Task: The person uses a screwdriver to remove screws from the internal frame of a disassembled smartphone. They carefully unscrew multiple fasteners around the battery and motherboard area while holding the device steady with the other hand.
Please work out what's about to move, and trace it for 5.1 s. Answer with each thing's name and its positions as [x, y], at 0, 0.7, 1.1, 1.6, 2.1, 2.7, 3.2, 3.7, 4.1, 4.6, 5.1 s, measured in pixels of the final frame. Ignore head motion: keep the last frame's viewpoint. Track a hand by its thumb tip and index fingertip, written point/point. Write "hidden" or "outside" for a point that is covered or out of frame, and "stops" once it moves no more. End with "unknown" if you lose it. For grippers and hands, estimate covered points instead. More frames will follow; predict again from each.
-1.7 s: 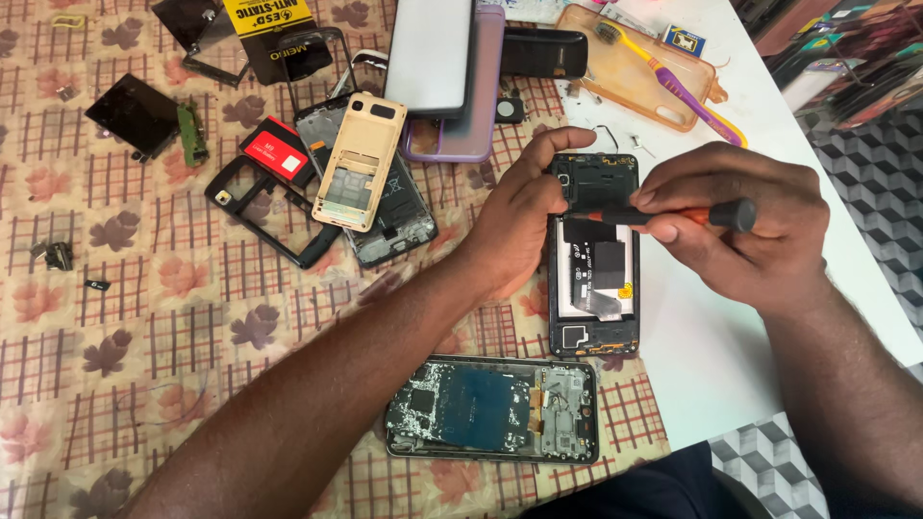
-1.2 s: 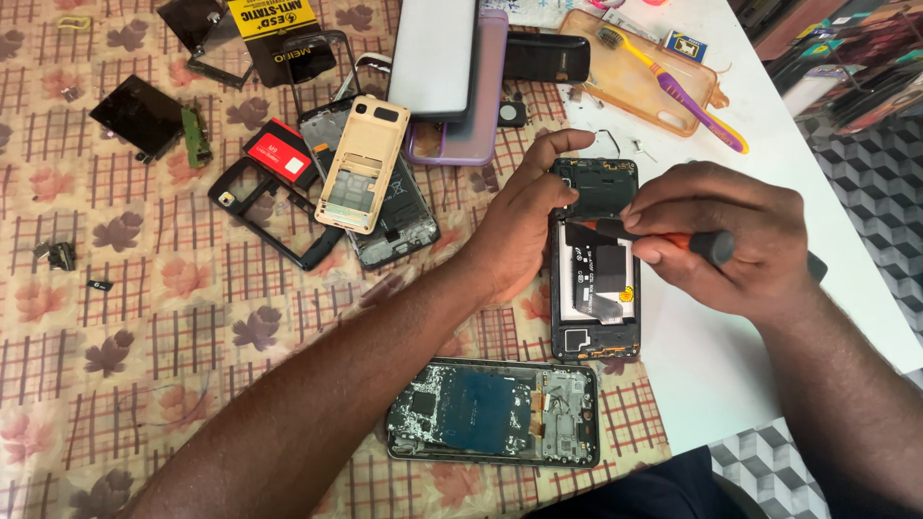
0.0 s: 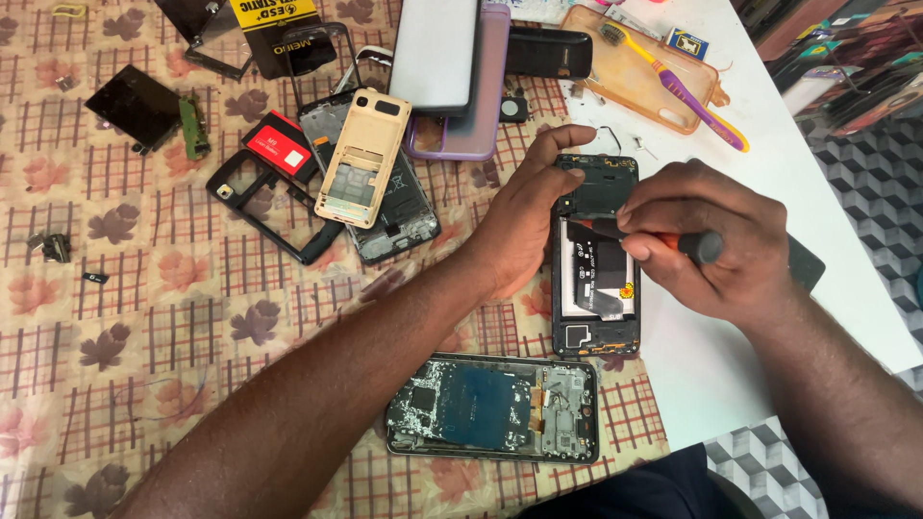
black smartphone with exposed battery: [597, 255] [596, 255] [590, 229] [604, 209] [598, 195] [598, 206] [595, 207] [601, 210] [604, 217] stops
orange and black screwdriver: [662, 238] [673, 244] [705, 159] [668, 204] [671, 180] [612, 240] [564, 288] [609, 238] [650, 193] [629, 184] [609, 174]
left hand: [574, 180]/[595, 138] [571, 181]/[590, 142] [535, 178]/[556, 133] [510, 141]/[558, 129] [513, 129]/[585, 133] [494, 126]/[560, 135] [499, 125]/[566, 132] [498, 122]/[574, 124] [516, 127]/[586, 125] [520, 131]/[575, 124] [534, 129]/[608, 141]
right hand: [622, 242]/[634, 227] [630, 246]/[651, 233] [686, 168]/[694, 187] [626, 232]/[634, 223] [620, 206]/[639, 199] [595, 284]/[572, 253] [567, 281]/[559, 258] [603, 252]/[575, 238] [617, 198]/[613, 180] [597, 187]/[593, 171] [581, 189]/[578, 174]

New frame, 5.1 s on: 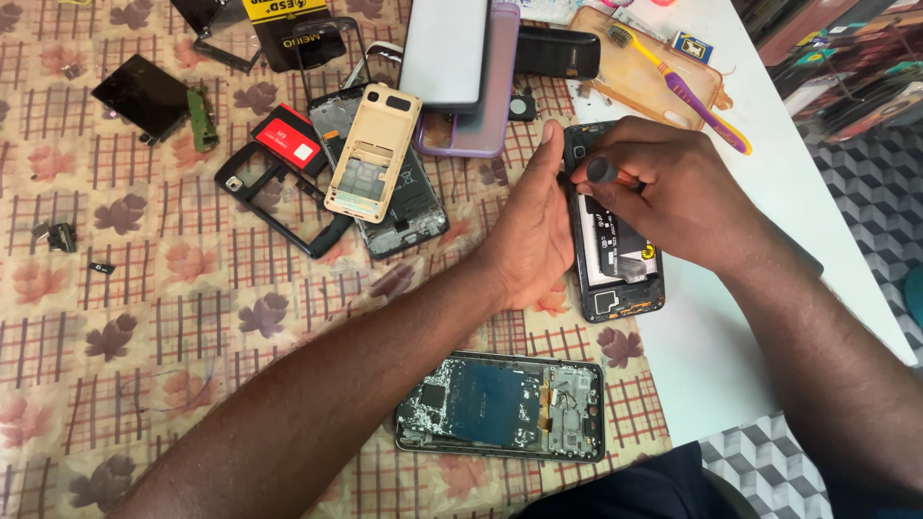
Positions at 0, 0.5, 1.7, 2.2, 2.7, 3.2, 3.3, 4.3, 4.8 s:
orange and black screwdriver: [617, 174] [624, 179] [612, 195] [609, 193] [616, 182] [615, 181] [614, 182] [626, 172] [656, 172]
right hand: [588, 189]/[586, 174] [595, 194]/[585, 182] [598, 204]/[583, 185] [601, 203]/[597, 180] [606, 195]/[610, 174] [602, 197]/[609, 180] [602, 199]/[610, 182] [594, 188]/[621, 187] [623, 185]/[643, 173]

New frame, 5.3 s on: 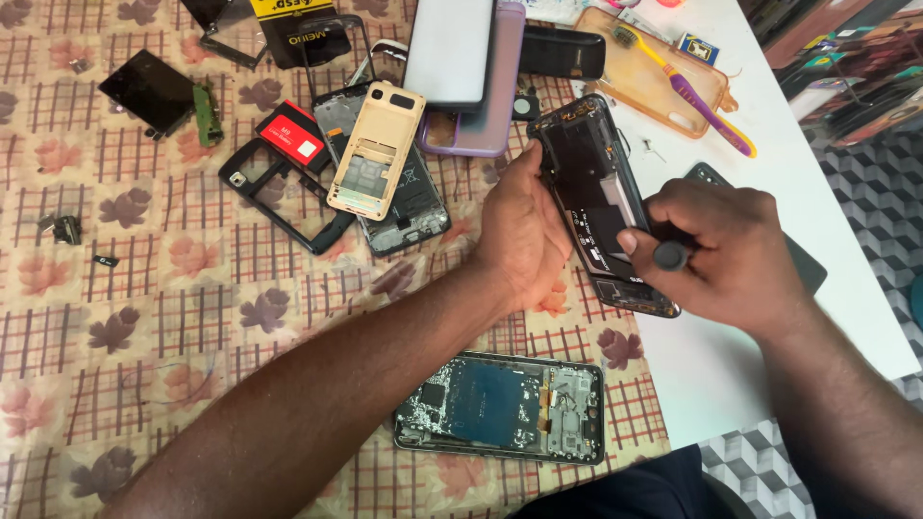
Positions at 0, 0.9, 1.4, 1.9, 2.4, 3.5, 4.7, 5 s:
black smartphone with exposed battery: [600, 209] [654, 146] [620, 193] [624, 200] [625, 199] [640, 238] stops
orange and black screwdriver: [674, 251] [766, 192] [706, 187] [641, 222] [578, 256] [684, 201] [681, 183] [701, 168]
left hand: [531, 147]/[580, 149] [508, 133]/[583, 156] [521, 133]/[607, 144] [519, 135]/[611, 156] [530, 137]/[612, 161] [629, 237]/[630, 183] [630, 239]/[640, 187] [628, 236]/[638, 188]
right hand: [632, 242]/[665, 236] [691, 178]/[704, 187] [654, 205]/[686, 224] [614, 283]/[594, 245] [585, 265]/[586, 237] [666, 202]/[642, 186] [645, 196]/[646, 180] [664, 185]/[668, 185]

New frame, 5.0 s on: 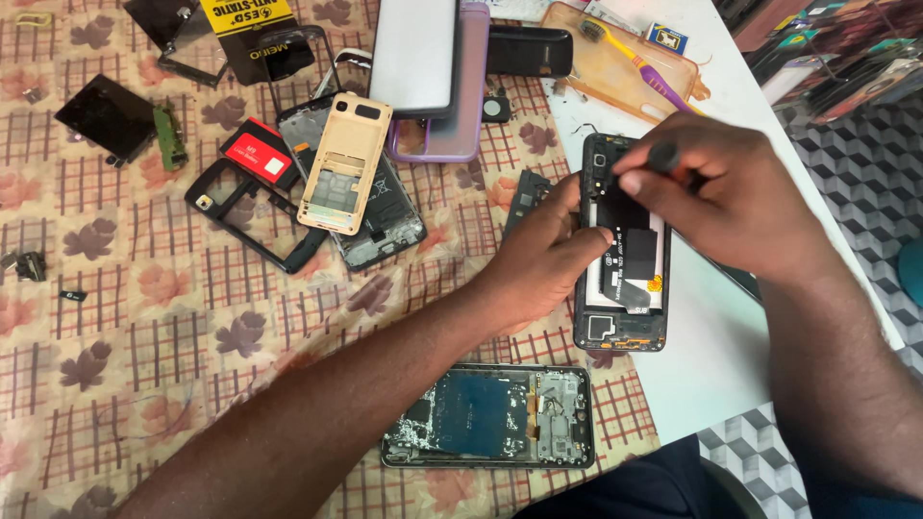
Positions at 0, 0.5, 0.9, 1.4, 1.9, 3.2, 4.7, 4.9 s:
orange and black screwdriver: [674, 166] [743, 148] [736, 155] [723, 166] [717, 173] [713, 182] [708, 193] [710, 200]
left hand: [606, 237]/[614, 187] [607, 230]/[610, 187] [614, 229]/[616, 190] [615, 232]/[620, 194] [610, 233]/[614, 196] [616, 233]/[617, 196] [617, 232]/[604, 183] [612, 231]/[596, 186]
right hand: [638, 185]/[642, 185] [699, 182]/[727, 135] [700, 179]/[836, 106] [690, 189]/[806, 132] [681, 197]/[791, 145] [678, 207]/[788, 149] [683, 218]/[779, 165] [663, 218]/[785, 173]

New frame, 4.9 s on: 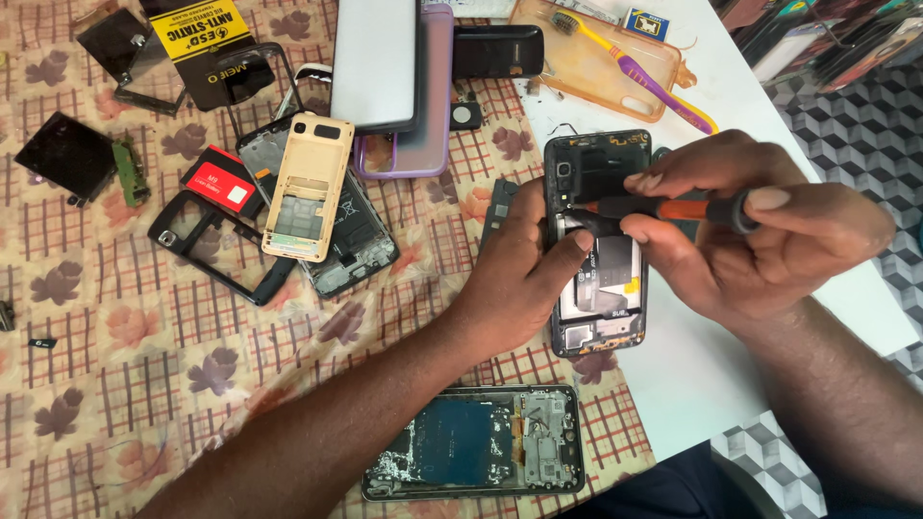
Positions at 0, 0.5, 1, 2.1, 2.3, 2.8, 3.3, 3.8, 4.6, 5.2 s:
orange and black screwdriver: [671, 209] [650, 206] [657, 208] [658, 199] [659, 204] [646, 204] [663, 197] [649, 201] stops
right hand: [627, 228]/[742, 181] [635, 223]/[710, 173] [620, 224]/[743, 186] [633, 220]/[725, 179] [626, 220]/[737, 171] [636, 219]/[725, 171] [621, 213]/[740, 173] [626, 222]/[725, 182] [623, 222]/[717, 184] [630, 224]/[716, 194]

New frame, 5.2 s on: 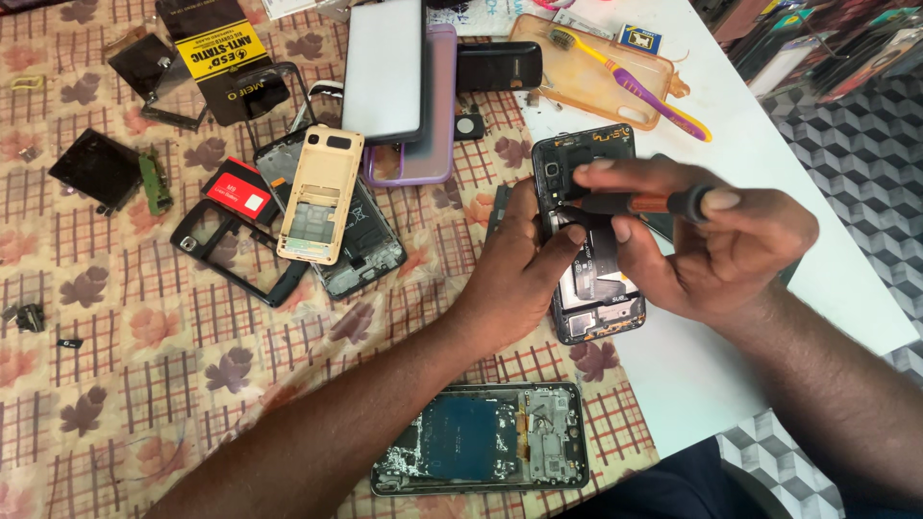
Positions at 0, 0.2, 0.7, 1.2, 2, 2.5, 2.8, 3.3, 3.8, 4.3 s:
orange and black screwdriver: [639, 203] [635, 206] [634, 201] [703, 183] [827, 201] [803, 195] [808, 189] [844, 197] [821, 192] [746, 223]
left hand: [578, 231]/[570, 198] [580, 230]/[573, 193] [579, 231]/[570, 196] [588, 244]/[560, 177] [580, 250]/[507, 146] stops
right hand: [623, 223]/[700, 190] [616, 218]/[692, 171] [606, 226]/[681, 173] [664, 203]/[815, 179] [801, 218]/[904, 185] [779, 216]/[869, 174] [784, 211]/[869, 170] [813, 213]/[918, 175] [784, 213]/[803, 210] [740, 236]/[744, 214]

